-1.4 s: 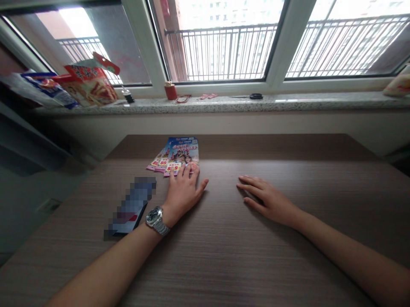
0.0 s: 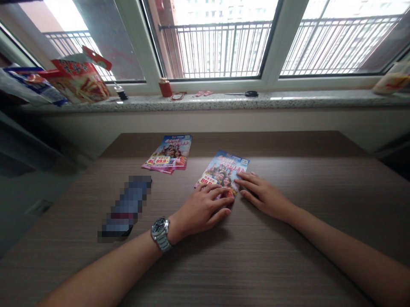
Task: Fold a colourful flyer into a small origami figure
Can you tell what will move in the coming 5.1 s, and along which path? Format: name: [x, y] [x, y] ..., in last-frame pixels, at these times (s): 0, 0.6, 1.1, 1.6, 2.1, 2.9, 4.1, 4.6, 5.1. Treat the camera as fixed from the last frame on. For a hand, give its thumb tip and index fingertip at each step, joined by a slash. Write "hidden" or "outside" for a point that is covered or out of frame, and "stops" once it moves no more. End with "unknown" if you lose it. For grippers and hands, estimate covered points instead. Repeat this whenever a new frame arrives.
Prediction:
colourful printed flyer: [223, 174] [226, 192] [234, 203] [226, 194] [226, 195] [228, 196] [227, 196] stops
left hand: [230, 212]/[237, 201] [217, 195]/[221, 181] [229, 212]/[233, 189] [229, 204]/[229, 185] [230, 212]/[236, 187] [229, 207]/[228, 181] [226, 201]/[221, 178] [226, 201]/[219, 177] [229, 213]/[230, 185]
right hand: [243, 193]/[233, 181] [243, 197]/[234, 191] [241, 194]/[231, 180] [241, 193]/[235, 182] [237, 197]/[232, 181] [235, 200]/[230, 180] [240, 197]/[239, 174] [240, 206]/[232, 183] [240, 205]/[231, 186]

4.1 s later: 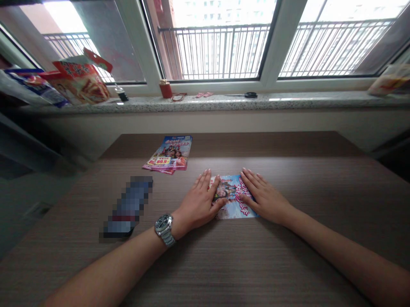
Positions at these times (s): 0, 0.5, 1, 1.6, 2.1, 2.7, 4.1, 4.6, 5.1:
colourful printed flyer: [228, 195] [228, 194] [227, 193] [227, 184] [228, 184] [226, 184] [226, 183] [228, 183] [229, 187]
left hand: [227, 201]/[221, 178] [227, 200]/[220, 177] [230, 212]/[231, 184] [225, 198]/[222, 181] [227, 212]/[230, 187] [225, 211]/[230, 187] [230, 221]/[234, 194] [222, 197]/[226, 195] [220, 194]/[216, 162]
right hand: [240, 197]/[239, 174] [241, 205]/[233, 182] [241, 205]/[232, 185] [241, 206]/[230, 189] [242, 204]/[234, 193] [242, 211]/[232, 192] [246, 199]/[238, 190] [247, 197]/[242, 187] [245, 192]/[241, 180]

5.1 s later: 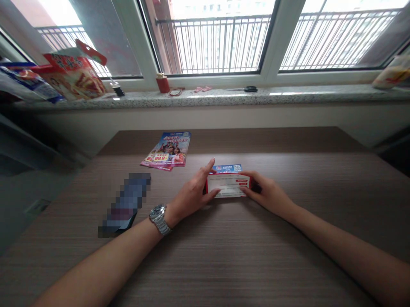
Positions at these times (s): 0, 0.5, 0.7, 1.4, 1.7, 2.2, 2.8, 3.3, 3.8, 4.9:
left hand: [218, 190]/[214, 159] [218, 192]/[223, 179] [218, 192]/[225, 181] [219, 193]/[223, 185] [218, 190]/[219, 176] [217, 188]/[215, 174] [217, 187]/[216, 175] [215, 184]/[216, 176] [215, 183]/[215, 175] [214, 183]/[215, 178]

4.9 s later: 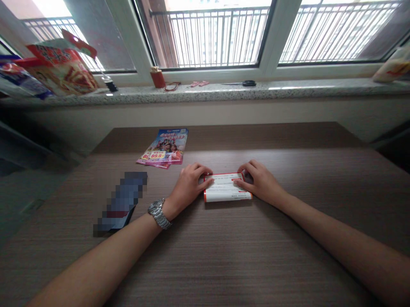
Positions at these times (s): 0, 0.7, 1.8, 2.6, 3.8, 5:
left hand: [212, 180]/[212, 176] [212, 180]/[213, 175] [212, 180]/[214, 175] [212, 180]/[214, 175] [230, 204]/[233, 186] [224, 196]/[233, 189]
right hand: [236, 181]/[239, 175] [237, 181]/[239, 175] [236, 180]/[234, 171] [236, 181]/[229, 175] [236, 182]/[229, 175] [239, 177]/[230, 171]

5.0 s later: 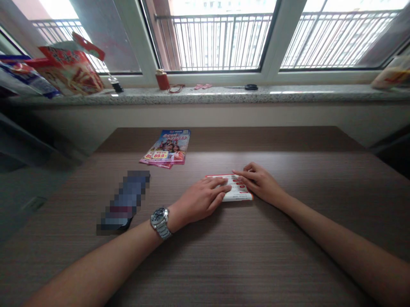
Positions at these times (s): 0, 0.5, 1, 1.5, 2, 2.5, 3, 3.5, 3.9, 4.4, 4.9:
right hand: [241, 178]/[232, 172] [245, 212]/[230, 200] [240, 219]/[229, 202] [241, 222]/[230, 203] [260, 219]/[245, 202] [259, 212]/[248, 196] [250, 188]/[242, 174] [246, 180]/[244, 180] [245, 180]/[244, 181] [248, 186]/[248, 188] [251, 200]/[250, 201]

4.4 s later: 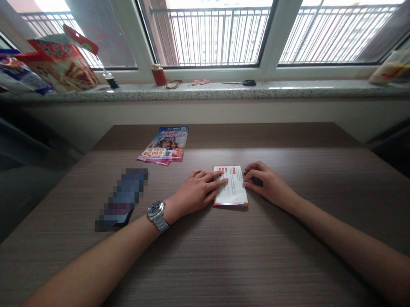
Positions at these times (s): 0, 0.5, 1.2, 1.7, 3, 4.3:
left hand: [219, 191]/[230, 181] [219, 191]/[230, 182] [223, 198]/[229, 182] stops
right hand: [246, 182]/[246, 184] [249, 195]/[248, 197] [250, 196]/[249, 196] [244, 177]/[244, 180] [242, 175]/[244, 176] [248, 203]/[251, 204]

